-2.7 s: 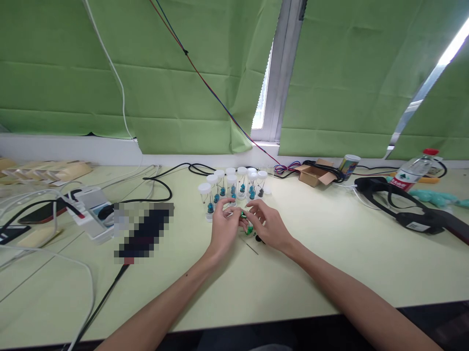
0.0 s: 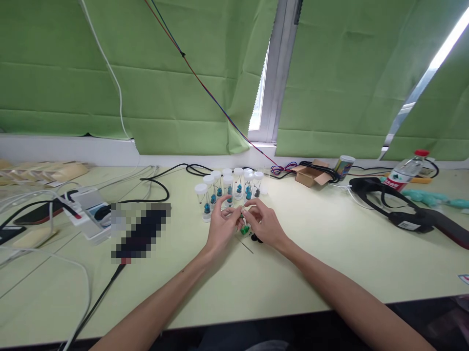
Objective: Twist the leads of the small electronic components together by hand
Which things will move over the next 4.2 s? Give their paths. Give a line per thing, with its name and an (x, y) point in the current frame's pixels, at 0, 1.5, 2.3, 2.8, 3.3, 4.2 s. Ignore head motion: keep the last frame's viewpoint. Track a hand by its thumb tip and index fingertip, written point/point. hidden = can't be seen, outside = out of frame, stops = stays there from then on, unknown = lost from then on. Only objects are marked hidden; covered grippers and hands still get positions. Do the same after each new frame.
small green component with thin lead: (242, 214) (247, 217) (247, 216) (247, 217) (259, 212) (259, 214)
left hand: (243, 206)/(234, 197) (250, 218)/(238, 186) (249, 218)/(243, 190) (251, 218)/(247, 193) (245, 217)/(252, 214) (266, 172)/(266, 161)
right hand: (245, 211)/(245, 210) (256, 204)/(255, 209) (256, 204)/(253, 208) (255, 203)/(255, 211) (258, 200)/(261, 208) (257, 199)/(262, 208)

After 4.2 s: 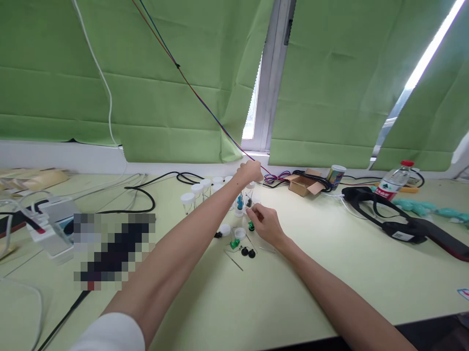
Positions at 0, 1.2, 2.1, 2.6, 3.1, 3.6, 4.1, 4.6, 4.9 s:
small green component with thin lead: (251, 226) (249, 229) (249, 227) (248, 225) (246, 218) (242, 222) (235, 231) stops
clear plastic tube container: hidden hidden (224, 197) (227, 222) (232, 229) (234, 233) stops
right hand: (249, 210)/(255, 220) (246, 213)/(251, 222) (247, 213)/(254, 223) (250, 206)/(255, 219) (262, 195)/(258, 209) (257, 199)/(253, 211) (248, 206)/(245, 218) stops

